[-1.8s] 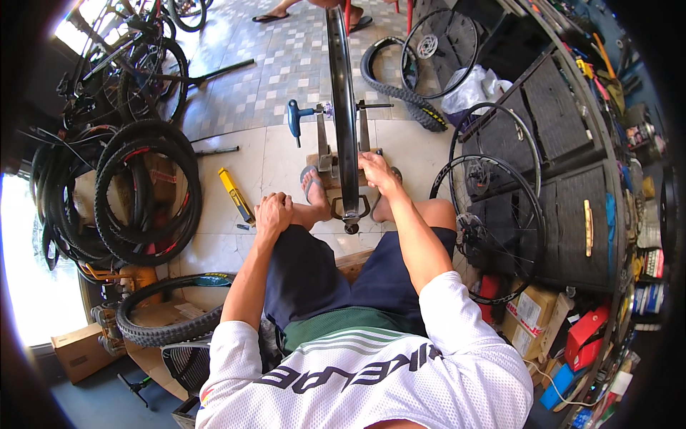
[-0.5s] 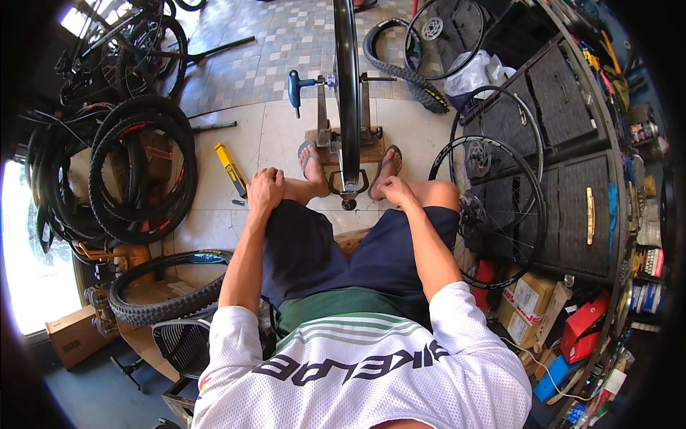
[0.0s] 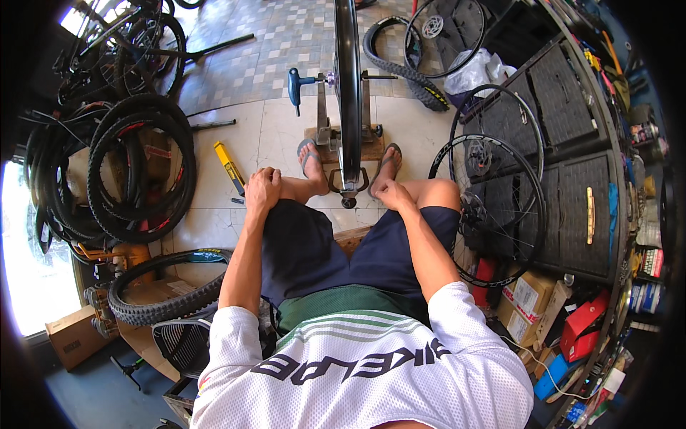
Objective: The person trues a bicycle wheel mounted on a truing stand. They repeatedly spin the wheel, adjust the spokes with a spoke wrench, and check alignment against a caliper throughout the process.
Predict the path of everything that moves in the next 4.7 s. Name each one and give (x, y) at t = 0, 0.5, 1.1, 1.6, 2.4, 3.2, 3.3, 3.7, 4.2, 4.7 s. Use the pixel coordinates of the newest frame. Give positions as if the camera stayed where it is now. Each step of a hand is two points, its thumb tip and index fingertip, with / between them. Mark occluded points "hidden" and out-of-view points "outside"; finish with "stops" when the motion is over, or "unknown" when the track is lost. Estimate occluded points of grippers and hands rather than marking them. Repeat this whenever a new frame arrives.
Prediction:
left hand: (277, 171)/(274, 174) (283, 171)/(280, 172) (298, 161)/(297, 163) (296, 161)/(295, 163) (298, 161)/(295, 163) (304, 156)/(300, 153) (318, 142)/(316, 138) (329, 135)/(334, 134) (331, 136)/(335, 135) (344, 106)/(338, 110)
right hand: (376, 193)/(381, 190) (361, 203)/(366, 201) unknown

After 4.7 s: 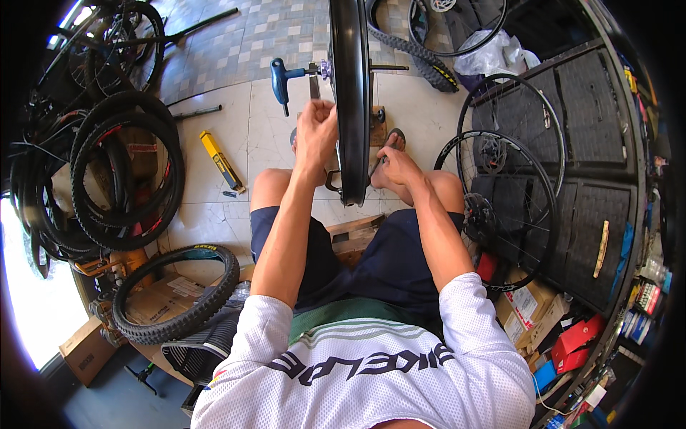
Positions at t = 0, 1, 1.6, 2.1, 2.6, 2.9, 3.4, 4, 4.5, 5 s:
black bicycle wheel with purple hub: (349, 86) (338, 87) (329, 76) (329, 81) (351, 89) (347, 84) (351, 87) (354, 90) (335, 91) (331, 87)
small green spoke wrench: (383, 160) (374, 150) (351, 167) (358, 164) hidden hidden hidden hidden (359, 162) (355, 159)
left hand: (343, 108)/(336, 111) (338, 131)/(334, 124) (349, 149)/(348, 152) (351, 161)/(341, 165) (351, 158)/(344, 161) (340, 148)/(337, 155) (343, 158)/(340, 161) (346, 158)/(347, 156) (346, 159)/(343, 156) (341, 154)/(344, 153)
right hand: (385, 163)/(380, 154) (374, 154)/(378, 150) (347, 171)/(355, 173) (352, 168)/(353, 165) (348, 169)/(358, 163) (346, 169)/(352, 165) (345, 165)/(345, 165) (365, 148)/(364, 144) (358, 162)/(351, 157) (351, 162)/(346, 155)

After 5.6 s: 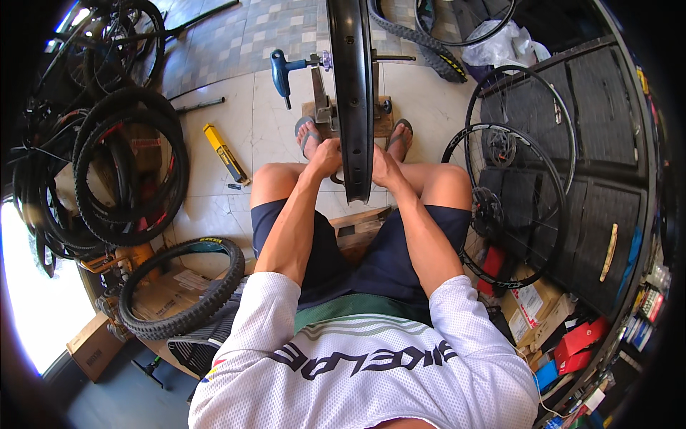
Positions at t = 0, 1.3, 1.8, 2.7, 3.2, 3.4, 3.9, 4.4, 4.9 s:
left hand: (348, 153)/(347, 149) (347, 148)/(345, 148) (339, 140)/(343, 135) (347, 146)/(345, 127) (348, 145)/(347, 143) (346, 149)/(345, 146) (343, 139)/(342, 152) (342, 101)/(340, 123) (341, 142)/(350, 135)
right hand: (358, 160)/(355, 143) (343, 160)/(359, 151) (351, 158)/(351, 153) (372, 140)/(371, 134) (369, 144)/(366, 138) (375, 136)/(371, 132) (395, 125)/(385, 124) (380, 134)/(375, 128) (372, 141)/(370, 133)

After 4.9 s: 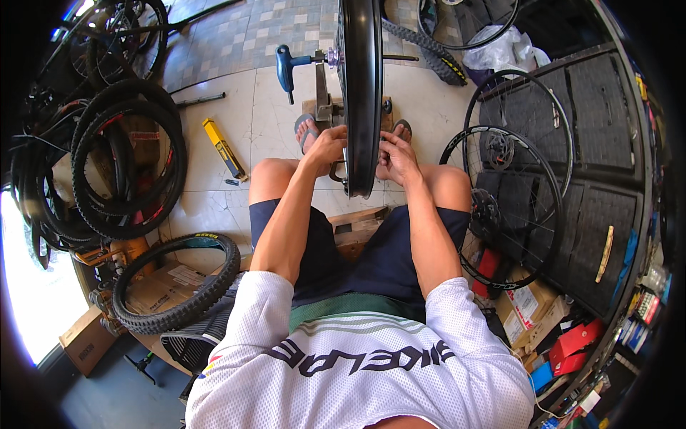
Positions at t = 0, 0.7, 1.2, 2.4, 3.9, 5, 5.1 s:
black bicycle wheel with purple hub: (361, 78) (361, 81) (362, 81) (331, 74) (351, 73) stops
small green spoke wrench: (384, 157) (382, 156) (381, 160) (363, 152) (395, 139) (397, 148) (396, 148)
left hand: (347, 140)/(356, 134) (353, 128)/(356, 129) (354, 133)/(360, 133) (357, 145)/(357, 150) (337, 131)/(337, 124) (327, 157)/(328, 143) (328, 157)/(329, 143)
right hand: (377, 141)/(375, 134) (382, 140)/(380, 144) (377, 146)/(378, 144) (357, 155)/(360, 153) (397, 146)/(401, 144) (397, 154)/(402, 151) (397, 154)/(402, 151)

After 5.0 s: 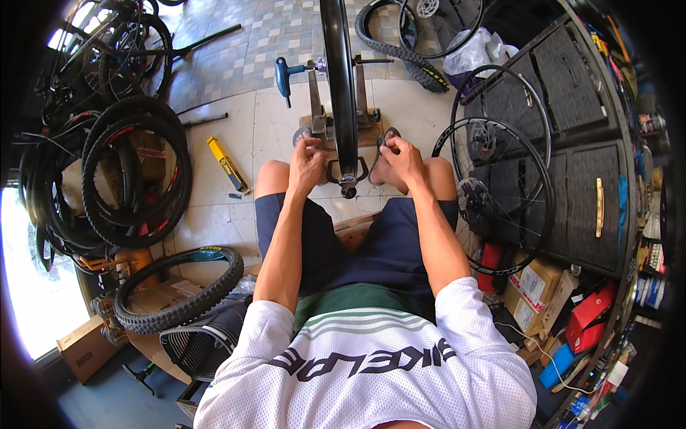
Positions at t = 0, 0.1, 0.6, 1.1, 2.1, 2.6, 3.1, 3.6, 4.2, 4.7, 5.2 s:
black bicycle wheel with purple hub: (339, 79) (339, 79) (339, 79) (339, 81) (338, 81) (338, 81) (339, 81) (342, 81) (341, 83) (343, 89) (301, 84)
small green spoke wrench: (382, 143) (381, 142) (381, 142) (381, 142) (382, 141) (382, 142) (382, 142) (382, 141) (383, 142) (385, 140) (354, 146)
left hand: (319, 154)/(319, 142) (320, 154)/(320, 142) (321, 154)/(322, 144) (323, 97)/(330, 98) (320, 133)/(324, 129) (321, 138)/(325, 134) (346, 116)/(341, 114) (346, 127)/(340, 124) (333, 130)/(338, 130) (345, 134)/(343, 133) (341, 135)/(340, 135)
right hand: (382, 147)/(387, 145) (382, 147)/(387, 145) (382, 147)/(388, 145) (382, 147)/(387, 145) (382, 147)/(387, 145) (382, 147)/(387, 145) (382, 147)/(388, 146) (382, 146)/(388, 144) (382, 147)/(387, 145) (384, 146)/(389, 145) (353, 148)/(357, 149)

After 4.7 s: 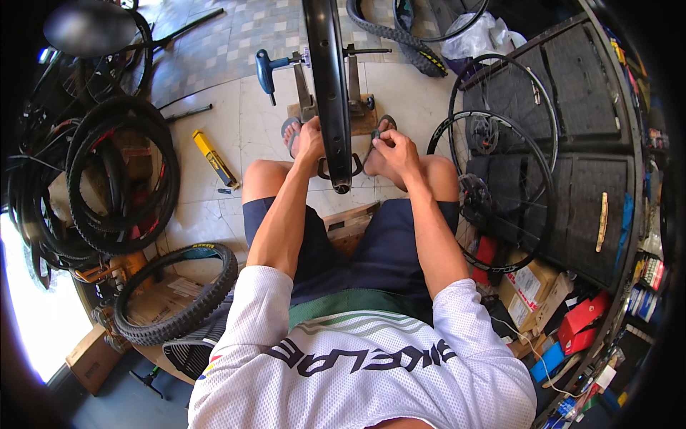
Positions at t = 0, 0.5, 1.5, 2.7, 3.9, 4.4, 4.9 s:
black bicycle wheel with purple hub: (327, 75) (282, 73) (283, 83) (332, 84) (328, 77) stops
small green spoke wrench: (376, 134) (341, 139) (340, 147) hidden hidden hidden hidden
left hand: (331, 126)/(330, 124) (327, 129)/(326, 128) (332, 144)/(320, 149) (329, 125)/(325, 114) (325, 116)/(316, 120) (283, 60)/(297, 76) (316, 109)/(320, 128)
right hand: (375, 140)/(380, 138) (340, 142)/(345, 142) (337, 148)/(336, 145) (350, 140)/(352, 138) stops

